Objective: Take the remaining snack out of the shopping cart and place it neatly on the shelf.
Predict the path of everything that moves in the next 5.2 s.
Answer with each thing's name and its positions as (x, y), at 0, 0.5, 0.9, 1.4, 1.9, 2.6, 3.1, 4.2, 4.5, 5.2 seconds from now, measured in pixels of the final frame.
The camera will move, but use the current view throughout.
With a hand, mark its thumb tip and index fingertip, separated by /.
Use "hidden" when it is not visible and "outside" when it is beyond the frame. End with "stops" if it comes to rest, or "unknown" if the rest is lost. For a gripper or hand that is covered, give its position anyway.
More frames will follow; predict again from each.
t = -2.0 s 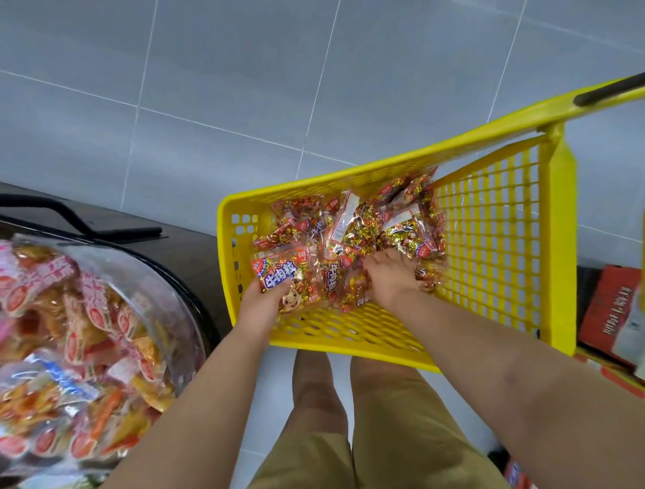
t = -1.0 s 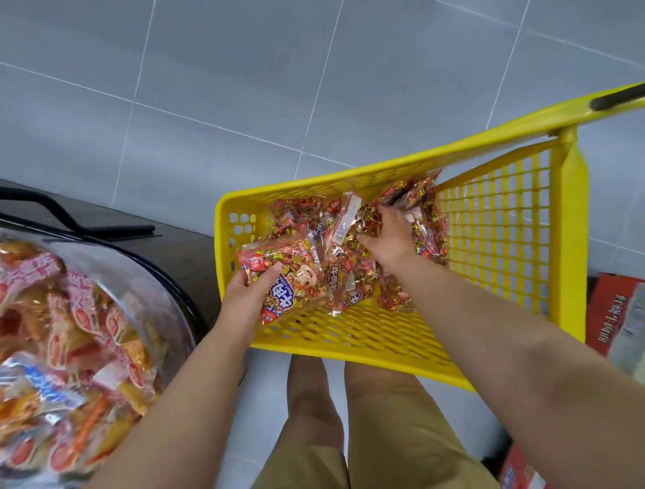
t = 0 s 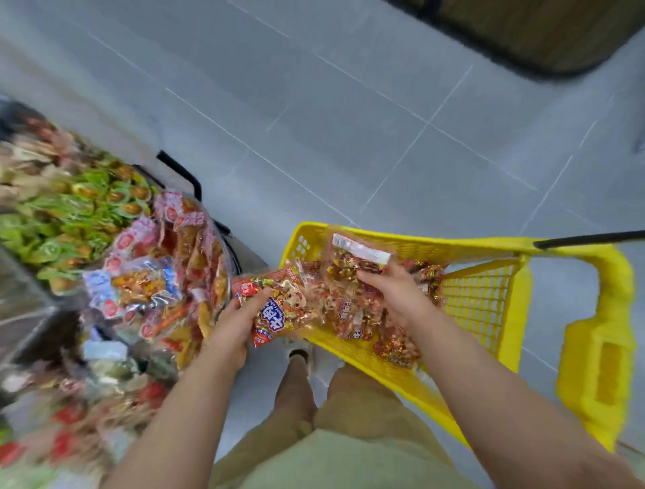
red beef snack packet: (277, 305) (53, 412) outside outside outside outside outside outside outside outside
red beef snack packet: (357, 264) (59, 334) outside outside outside outside outside outside stops
left hand: (271, 290)/(268, 289) (18, 411)/(53, 404) outside outside outside outside outside outside outside outside
right hand: (354, 275)/(362, 251) (113, 313)/(110, 295) outside outside outside outside outside outside outside outside

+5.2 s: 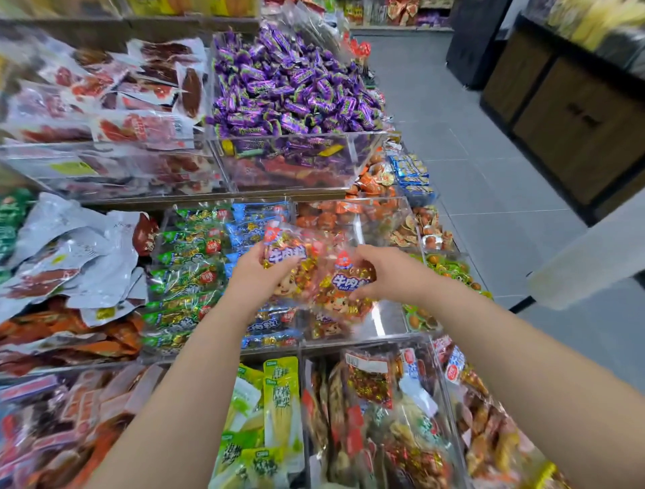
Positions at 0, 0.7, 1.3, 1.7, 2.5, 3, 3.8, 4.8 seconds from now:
red beef snack packet: (292, 262) (279, 271) (327, 278) (349, 276) (329, 307) (326, 309) (334, 310) (334, 310)
red beef snack packet: (345, 289) (325, 314) (327, 324) stops
left hand: (299, 255)/(272, 244) (278, 269)/(266, 266) (323, 279)/(315, 275) (304, 288)/(265, 245) (297, 283)/(266, 247) stops
right hand: (347, 299)/(353, 271) (334, 317)/(328, 311) (324, 286)/(325, 235) (360, 282)/(374, 276) (325, 317)/(324, 310) (326, 328)/(328, 321) (370, 255)/(369, 281) (366, 257)/(357, 259)

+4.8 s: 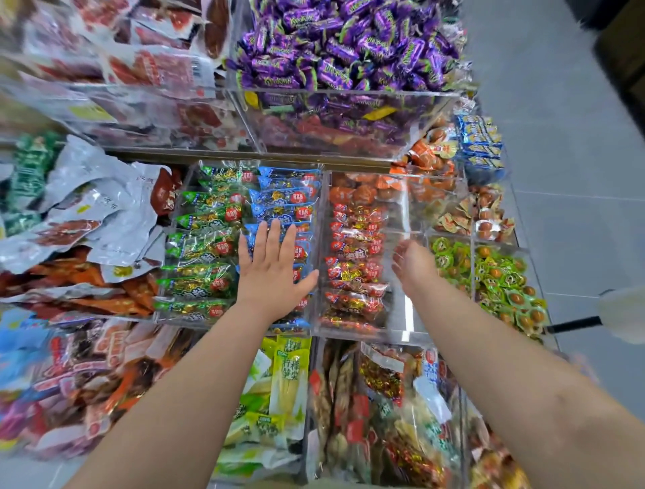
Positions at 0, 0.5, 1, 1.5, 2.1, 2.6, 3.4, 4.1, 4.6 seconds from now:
left hand: (316, 269)/(288, 221) (409, 343)/(414, 334) outside outside outside outside outside outside outside
right hand: (401, 244)/(391, 245) (482, 361)/(476, 362) outside outside outside outside outside outside outside

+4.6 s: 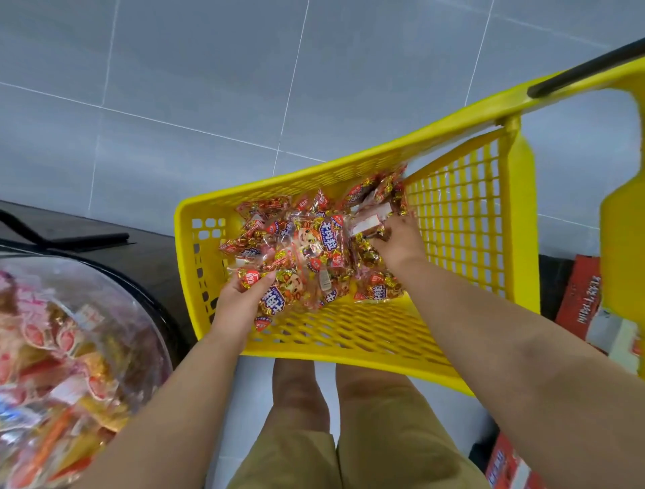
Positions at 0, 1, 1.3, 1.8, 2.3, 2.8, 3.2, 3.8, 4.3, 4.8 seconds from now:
red beef snack packet: (373, 234) (242, 293) (244, 291) (205, 286) (62, 469) outside outside outside outside outside
red beef snack packet: (321, 240) (323, 237) (324, 238) (318, 238) (120, 385) outside outside outside outside outside
left hand: (274, 271)/(269, 264) (238, 281)/(234, 271) (241, 279)/(233, 270) (190, 281)/(183, 269) outside outside unknown
right hand: (373, 236)/(383, 221) (319, 237)/(351, 224) (312, 239)/(352, 229) (318, 254)/(337, 222) (158, 380)/(136, 374) outside outside outside outside outside

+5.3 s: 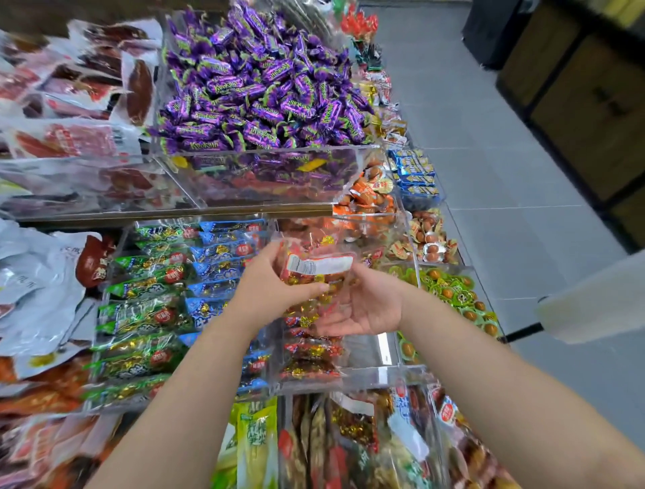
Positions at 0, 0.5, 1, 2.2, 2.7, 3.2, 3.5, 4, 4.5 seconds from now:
red beef snack packet: hidden (282, 276) (301, 291) (281, 296) (281, 297) (281, 298) (280, 296) (308, 303) (363, 280)
red beef snack packet: (317, 274) (364, 310) (345, 330) (351, 268) (353, 268) (358, 265) (358, 268) (358, 264) (359, 259)
left hand: (324, 285)/(302, 250) (267, 233)/(258, 247) (331, 303)/(309, 272) (280, 270)/(272, 274) (278, 271)/(270, 274) (277, 271)/(268, 275) (278, 271)/(268, 273) (321, 279)/(313, 272) (285, 296)/(253, 240)
right hand: (336, 258)/(320, 303) (380, 314)/(367, 273) (354, 324)/(357, 296) (356, 280)/(344, 243) (364, 278)/(349, 245) (348, 280)/(364, 284) (347, 285)/(360, 287) (312, 302)/(310, 274) (365, 290)/(384, 251)

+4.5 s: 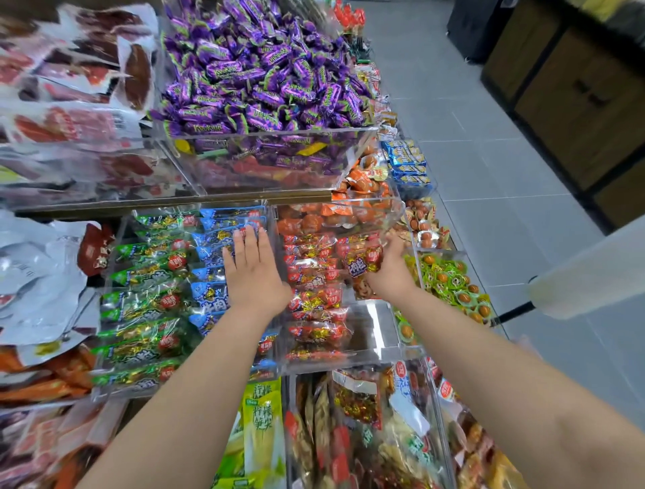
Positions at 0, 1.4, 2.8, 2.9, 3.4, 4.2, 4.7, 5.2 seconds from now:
left hand: (288, 281)/(255, 226) (279, 279)/(248, 227) (327, 316)/(333, 299) (372, 378)/(375, 362) outside outside outside outside
right hand: (366, 273)/(383, 235) (341, 258)/(373, 255) (394, 335)/(389, 329) (434, 369)/(430, 360) outside outside outside outside

